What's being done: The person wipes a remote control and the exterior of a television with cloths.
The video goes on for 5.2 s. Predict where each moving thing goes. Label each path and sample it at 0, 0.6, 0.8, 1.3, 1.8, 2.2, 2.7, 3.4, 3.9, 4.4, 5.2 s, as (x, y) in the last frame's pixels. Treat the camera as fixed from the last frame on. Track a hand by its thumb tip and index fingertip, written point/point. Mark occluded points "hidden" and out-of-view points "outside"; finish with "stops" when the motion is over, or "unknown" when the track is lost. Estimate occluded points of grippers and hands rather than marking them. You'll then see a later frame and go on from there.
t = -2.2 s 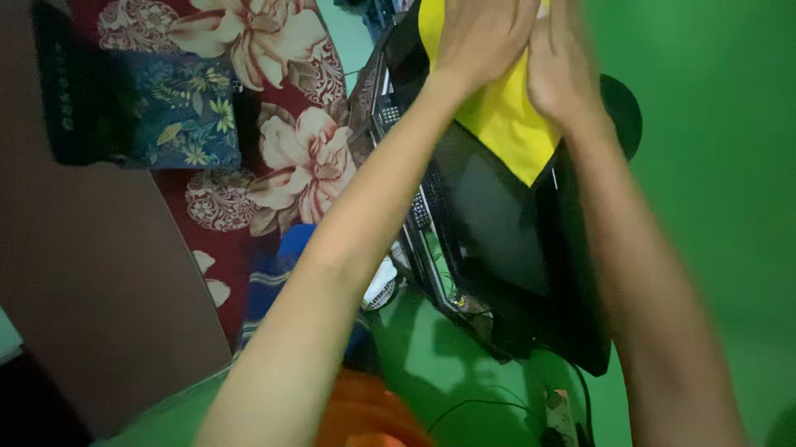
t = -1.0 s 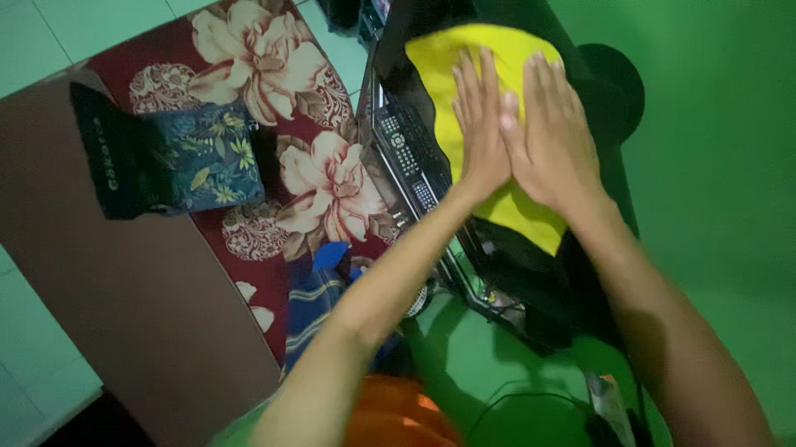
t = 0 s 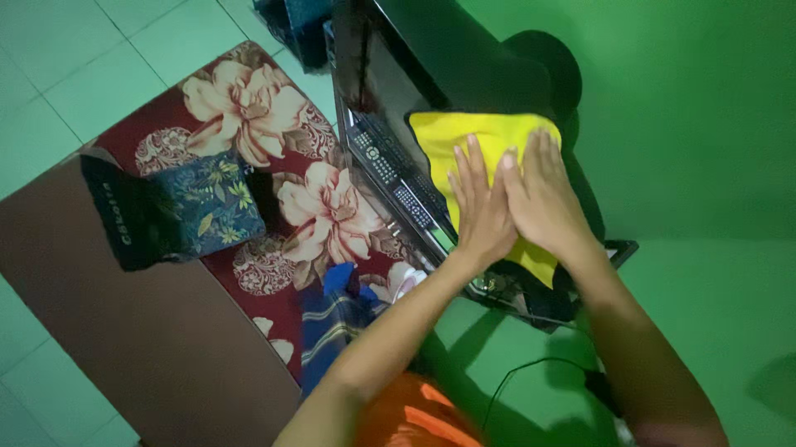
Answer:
yellow and gray cleaning cloth: (495, 186) (446, 126) (411, 82) (385, 92) (454, 209) (398, 125) (365, 131) (443, 161) (530, 193) (446, 90) (444, 93)
left hand: (513, 186)/(505, 146) (456, 110)/(438, 73) (416, 58)/(391, 20) (393, 78)/(361, 51) (464, 190)/(435, 168) (421, 118)/(392, 93) (382, 126)/(364, 105) (464, 174)/(439, 150) (550, 191)/(528, 144) (455, 65)/(410, 22) (459, 74)/(402, 41)
right hand: (507, 159)/(536, 128) (435, 102)/(454, 57) (401, 55)/(420, 13) (366, 86)/(357, 38) (426, 213)/(415, 167) (385, 147)/(386, 91) (359, 149)/(353, 100) (423, 222)/(457, 178) (513, 171)/(553, 148) (443, 64)/(442, 30) (425, 84)/(430, 33)

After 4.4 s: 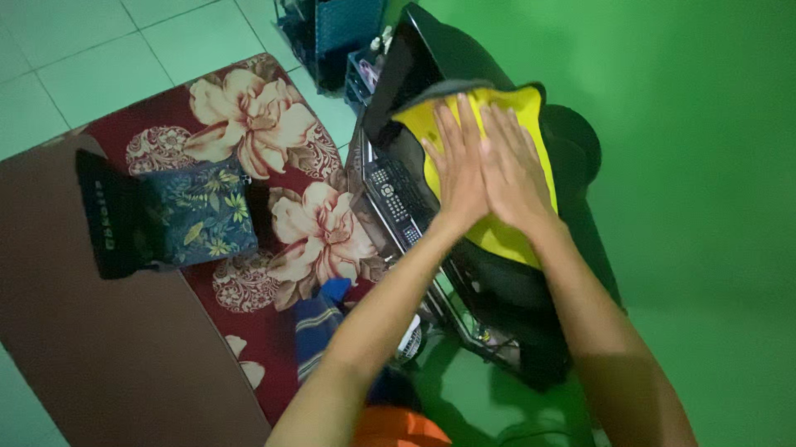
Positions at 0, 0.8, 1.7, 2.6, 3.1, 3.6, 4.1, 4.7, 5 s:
yellow and gray cleaning cloth: (485, 168) (485, 173) (586, 237) (534, 110) (595, 193) (577, 262) (472, 182) (399, 102) (399, 100)
left hand: (496, 144)/(459, 99) (499, 153)/(448, 115) (597, 240)/(601, 196) (568, 83)/(561, 47) (628, 197)/(620, 156) (589, 258)/(593, 230) (480, 178)/(485, 151) (386, 49)/(381, 12) (370, 77)/(359, 45)
right hand: (488, 147)/(490, 113) (472, 168)/(482, 120) (612, 237)/(621, 214) (569, 102)/(586, 75) (631, 215)/(639, 197) (583, 286)/(611, 256) (475, 226)/(500, 181) (391, 97)/(396, 41) (381, 106)/(367, 52)

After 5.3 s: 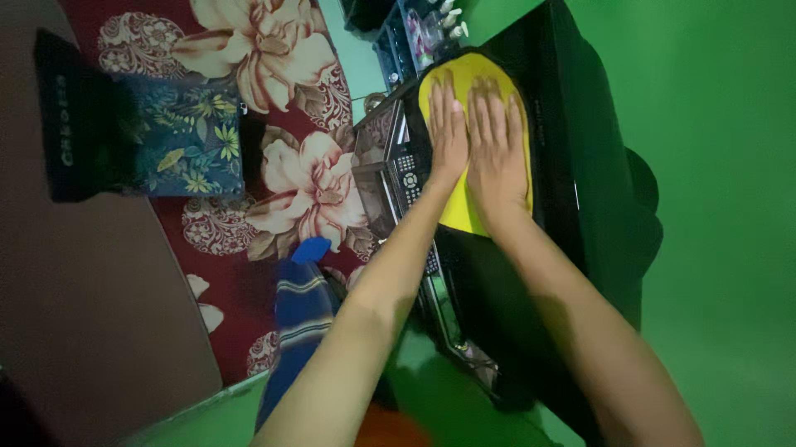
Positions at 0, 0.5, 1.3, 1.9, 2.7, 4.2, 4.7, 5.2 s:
yellow and gray cleaning cloth: (479, 143) (491, 211) (468, 191) (478, 145) (458, 236) (502, 288) (486, 215) (464, 141)
left hand: (455, 106)/(446, 76) (471, 173)/(458, 149) (452, 154)/(438, 134) (469, 102)/(438, 82) (467, 221)/(466, 216) (514, 278)/(497, 252) (523, 204)/(468, 169) (488, 130)/(447, 92)
right hand: (474, 145)/(466, 94) (493, 211)/(490, 167) (469, 193)/(465, 150) (489, 154)/(481, 100) (462, 272)/(471, 233) (513, 324)/(510, 276) (519, 256)/(528, 219) (482, 182)/(494, 145)

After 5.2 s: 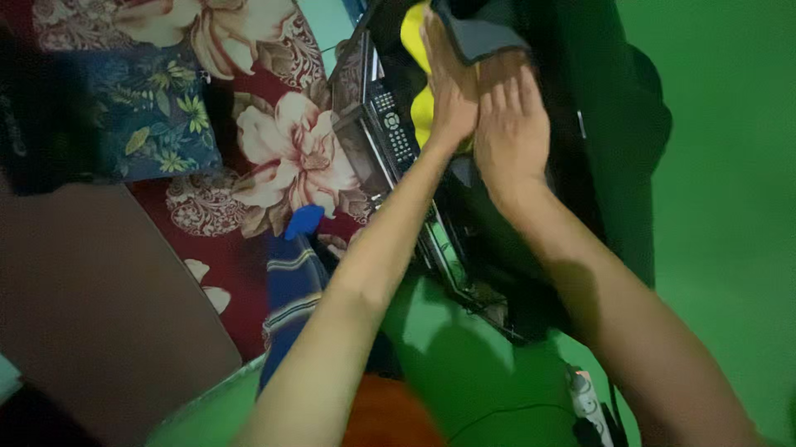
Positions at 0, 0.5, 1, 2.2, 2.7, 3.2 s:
yellow and gray cleaning cloth: (460, 72) (472, 221) (486, 196) outside (572, 51) (580, 126)
left hand: (486, 56)/(435, 16) (491, 223)/(488, 202) (500, 186)/(481, 163) outside (608, 25)/outside (588, 97)/(551, 21)
right hand: (485, 117)/(494, 72) (475, 229)/(468, 193) (507, 214)/(506, 172) outside (680, 34)/outside (606, 110)/(633, 65)

